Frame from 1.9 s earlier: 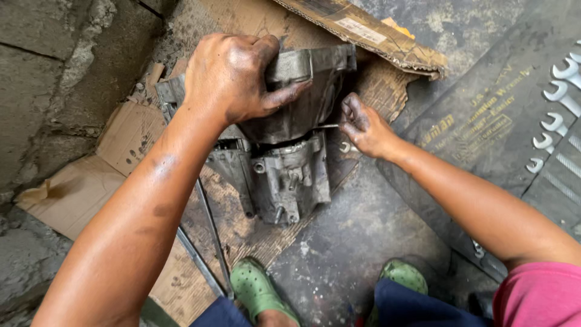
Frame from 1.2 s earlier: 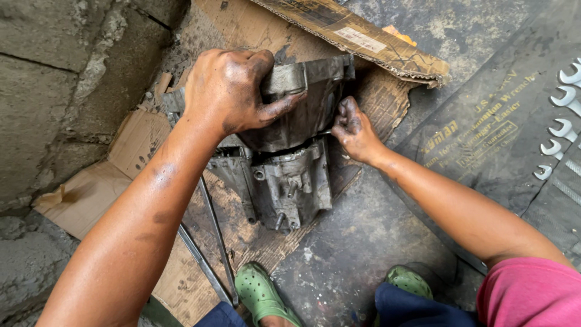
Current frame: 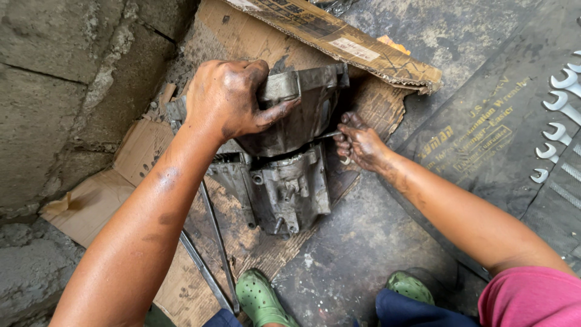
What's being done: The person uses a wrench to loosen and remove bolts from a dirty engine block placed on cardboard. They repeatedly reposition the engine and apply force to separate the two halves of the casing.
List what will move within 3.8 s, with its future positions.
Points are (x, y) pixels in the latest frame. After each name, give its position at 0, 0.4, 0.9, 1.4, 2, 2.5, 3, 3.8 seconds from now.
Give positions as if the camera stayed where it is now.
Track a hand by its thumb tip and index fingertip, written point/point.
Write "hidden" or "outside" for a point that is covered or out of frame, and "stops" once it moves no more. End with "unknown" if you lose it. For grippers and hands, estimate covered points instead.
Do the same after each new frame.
small silver wrench: (336, 134) (328, 137) (331, 136) (328, 134) (318, 143) (320, 145) (324, 145) (308, 160)
right hand: (339, 127)/(341, 121) (331, 130)/(329, 126) (332, 128)/(331, 122) (328, 124)/(331, 119) (315, 138)/(309, 142) (320, 136)/(328, 155) (317, 129)/(317, 146) (296, 166)/(295, 161)

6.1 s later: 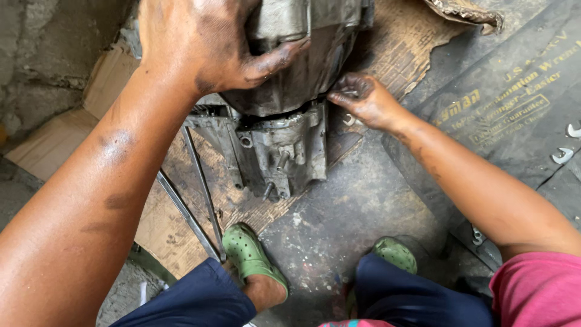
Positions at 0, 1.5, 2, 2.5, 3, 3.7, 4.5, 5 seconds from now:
small silver wrench: (329, 94) hidden (374, 76) (361, 79) (361, 87) (375, 94) (368, 81) (366, 84)
right hand: (330, 100)/(335, 98) (375, 54)/(375, 75) (372, 50)/(373, 70) (362, 45)/(361, 75) (361, 77)/(361, 92) (380, 91)/(382, 94) (363, 66)/(371, 68) (366, 76)/(373, 79)

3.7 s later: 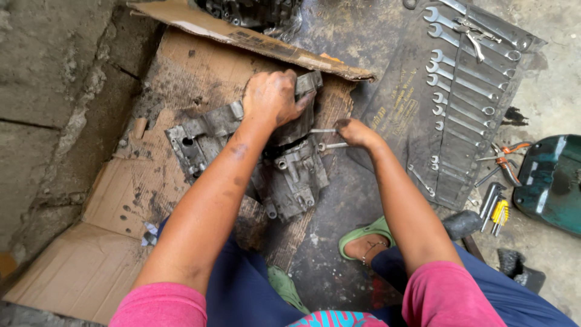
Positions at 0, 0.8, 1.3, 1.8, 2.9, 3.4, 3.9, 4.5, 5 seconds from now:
small silver wrench: (327, 131) (320, 124) (320, 126) hidden (312, 129) (324, 130) stops
right hand: (330, 127)/(330, 130) (314, 115)/(317, 116) (318, 120)/(321, 122) (322, 135)/(327, 140) (310, 129)/(317, 130) (323, 126)/(327, 129) (312, 117)/(321, 129) (321, 117)/(327, 129) (319, 114)/(325, 128)

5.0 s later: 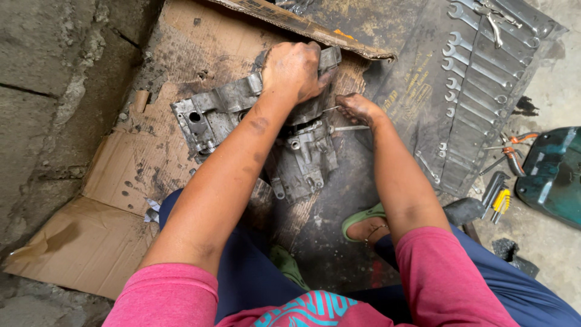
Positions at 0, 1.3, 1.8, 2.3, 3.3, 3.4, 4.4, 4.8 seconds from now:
right hand: (328, 95)/(333, 109) (332, 100)/(331, 107) (332, 97)/(334, 102) (333, 94)/(340, 102) (349, 107)/(350, 115) (352, 99)/(353, 103) (333, 105)/(321, 105) (322, 100)/(323, 108)

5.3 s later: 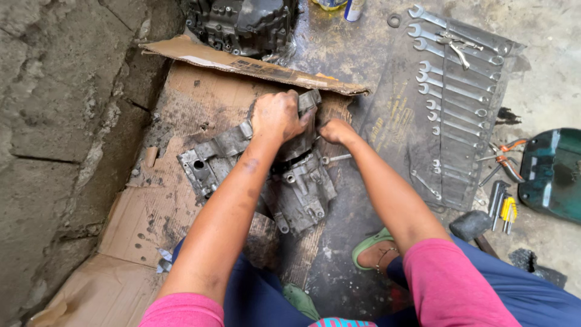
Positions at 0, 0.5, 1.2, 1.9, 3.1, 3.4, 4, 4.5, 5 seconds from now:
small silver wrench: (319, 137) (315, 145) (310, 150) (395, 57) (317, 156) (310, 158) stops
right hand: (312, 129)/(321, 132) (310, 144)/(313, 145) (310, 147)/(316, 150) (439, 35)/(417, 43) (324, 158)/(323, 150) (317, 157)/(314, 154) (315, 153)/(315, 142) (319, 155)/(319, 147) (315, 155)/(317, 156)

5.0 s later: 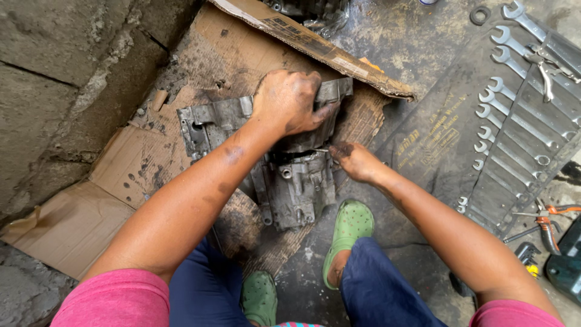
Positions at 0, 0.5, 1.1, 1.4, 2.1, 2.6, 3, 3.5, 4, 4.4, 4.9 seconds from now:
small silver wrench: (325, 151) (324, 150) (323, 148) (321, 147) (323, 146) (325, 146) (323, 146) (338, 143) stops
grey metal engine casing: (272, 149) (272, 149) (270, 147) (270, 147) (270, 147) (269, 147) (269, 146) (268, 144) (278, 136) (279, 134) (274, 136)
left hand: (335, 107)/(310, 88) (334, 107)/(309, 89) (331, 106)/(305, 88) (328, 107)/(304, 88) (331, 106)/(305, 87) (331, 105)/(303, 87) (329, 106)/(301, 88) (334, 103)/(308, 86) (352, 94)/(331, 74) (352, 96)/(333, 78) (347, 95)/(324, 77)
right hand: (330, 149)/(333, 150) (298, 179)/(306, 175) (339, 146)/(344, 151) (332, 147)/(334, 146) (309, 162)/(321, 162) (337, 146)/(336, 144) (337, 144)/(334, 143) (357, 147)/(356, 146) (344, 134)/(347, 135) (348, 137)/(352, 140) (340, 137)/(344, 139)

